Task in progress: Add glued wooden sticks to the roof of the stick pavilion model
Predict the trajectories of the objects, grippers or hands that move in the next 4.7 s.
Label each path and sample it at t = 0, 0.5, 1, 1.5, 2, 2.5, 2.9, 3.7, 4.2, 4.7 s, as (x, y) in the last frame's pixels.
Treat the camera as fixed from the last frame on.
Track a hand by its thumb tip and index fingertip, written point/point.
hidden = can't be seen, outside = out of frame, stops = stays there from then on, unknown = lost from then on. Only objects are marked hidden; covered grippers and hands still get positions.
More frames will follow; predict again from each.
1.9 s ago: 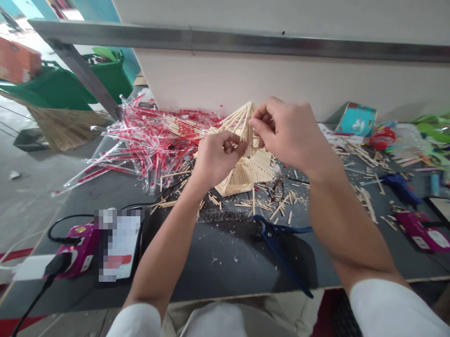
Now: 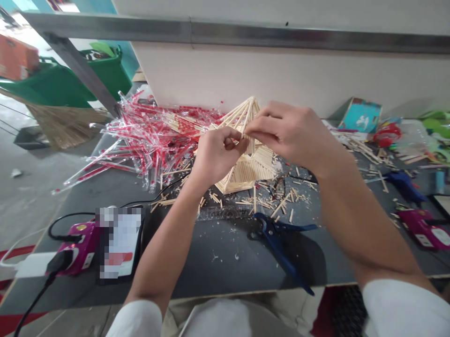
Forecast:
glued wooden stick: (245, 135) (247, 135) (249, 137) (251, 139) stops
left hand: (247, 142)/(243, 145) (247, 143)/(242, 146) (246, 143)/(242, 146) (248, 148)/(242, 151) (246, 151)/(242, 151) stops
right hand: (252, 134)/(245, 137) (256, 134)/(250, 136) (284, 132)/(293, 128) (297, 135)/(293, 132) (266, 143)/(260, 142) (260, 143)/(252, 145) (258, 142)/(254, 146) (262, 144)/(255, 146) (257, 146)/(253, 147) (256, 138)/(255, 150)

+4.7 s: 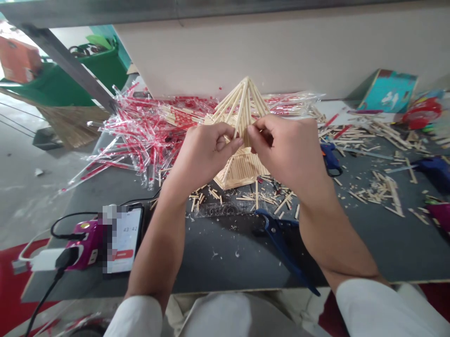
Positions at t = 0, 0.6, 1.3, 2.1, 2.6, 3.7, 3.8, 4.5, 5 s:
glued wooden stick: (245, 133) (246, 134) (243, 131) (242, 131) (241, 125) hidden hidden hidden hidden
left hand: (238, 143)/(234, 147) (239, 144)/(236, 146) (238, 144)/(235, 150) (238, 146)/(233, 153) (237, 142)/(237, 146) (237, 140)/(234, 142) (236, 138)/(234, 139) (235, 189)/(232, 185) (192, 167)/(185, 169)
right hand: (251, 128)/(251, 142) (255, 137)/(254, 132) (253, 133)/(250, 136) (253, 131)/(251, 112) (251, 123)/(250, 112) (323, 85)/(308, 107) (336, 90)/(324, 111) (343, 116)/(350, 109) (374, 132)/(369, 149)

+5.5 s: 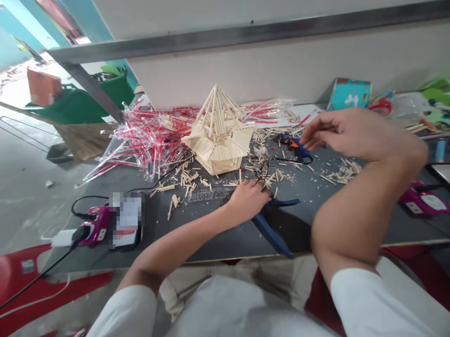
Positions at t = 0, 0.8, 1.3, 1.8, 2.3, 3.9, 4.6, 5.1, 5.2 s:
left hand: (270, 197)/(266, 195) (251, 180)/(259, 179) (226, 151)/(228, 156) (218, 139)/(219, 152) (217, 143)/(221, 153) (224, 141)/(223, 151) unknown
right hand: (314, 136)/(303, 140) (293, 135)/(283, 135) (277, 134)/(280, 130) (237, 101)/(240, 110) (227, 118)/(228, 115) (232, 109)/(224, 100) (231, 113)/(223, 100) (237, 111)/(229, 98) (239, 106)/(233, 95)

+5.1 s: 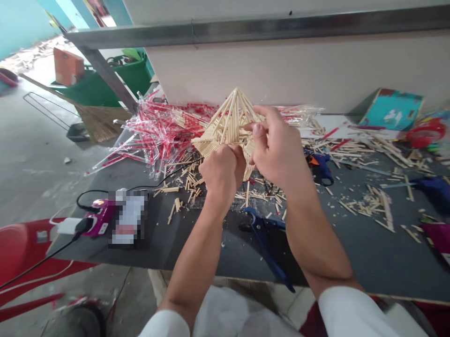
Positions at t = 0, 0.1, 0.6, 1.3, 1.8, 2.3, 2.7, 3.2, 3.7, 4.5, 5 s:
blue-handled cutter: (266, 234) (266, 234) (266, 234) (266, 234) (266, 234) (266, 234) (266, 234) (266, 234) (266, 234) (265, 218) (249, 212)
thin wooden stick: hidden hidden (242, 185) (237, 202) (238, 204) (234, 206) (238, 203) (242, 199) (237, 194) stops
left hand: (233, 146)/(235, 160) (231, 146)/(231, 161) (236, 193)/(228, 198) (236, 207)/(231, 206) (236, 206)/(233, 208) (232, 205)/(232, 217) (236, 204)/(234, 209) (234, 203)/(235, 207) (229, 200)/(231, 206) (226, 201)/(232, 200) (230, 202)/(227, 204)
right hand: (256, 127)/(249, 110) (260, 122)/(253, 107) (246, 185)/(244, 169) (236, 204)/(240, 205) (238, 201)/(241, 204) (232, 208)/(237, 209) (242, 202)/(245, 201) (250, 199)/(243, 198) (263, 259)/(282, 215) (271, 242)/(258, 233) (251, 238)/(244, 220)

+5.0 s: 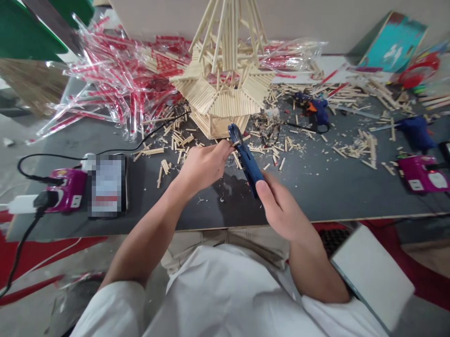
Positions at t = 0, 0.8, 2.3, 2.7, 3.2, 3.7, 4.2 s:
right hand: (257, 181)/(246, 169) (249, 187)/(246, 169) (253, 189)/(247, 169) (253, 191)/(249, 168) (254, 188)/(245, 169) (253, 183)/(245, 185) (251, 182)/(245, 185)

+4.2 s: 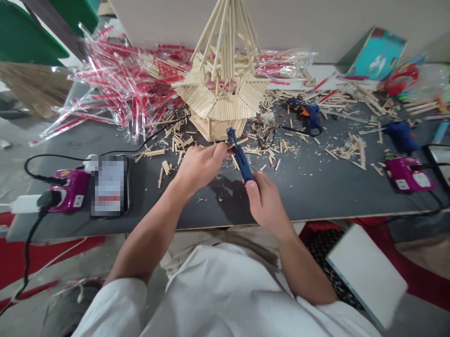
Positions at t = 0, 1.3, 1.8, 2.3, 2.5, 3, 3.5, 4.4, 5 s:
blue-handled cutter: (241, 159) (249, 171) (250, 178) stops
thin wooden stick: (234, 145) (232, 152) hidden hidden hidden hidden hidden (224, 74) (220, 75)
short wooden stick piece: hidden hidden hidden hidden hidden (247, 59) (240, 74) (252, 57) (249, 56)
left hand: (229, 152)/(222, 157) (228, 153)/(226, 154) (219, 155)/(237, 139) (237, 127)/(257, 114) (238, 81)/(249, 58) (245, 81)/(241, 34) (239, 82)/(242, 64) (242, 81)/(238, 79) (237, 84)/(236, 94)
right hand: (248, 181)/(243, 184) (247, 185)/(267, 175) (291, 121)/(284, 118) (287, 124)/(283, 125) (283, 112)/(283, 106) (250, 49)/(246, 41) (239, 76)/(241, 84) (252, 53)/(255, 73) (246, 59)/(251, 71)

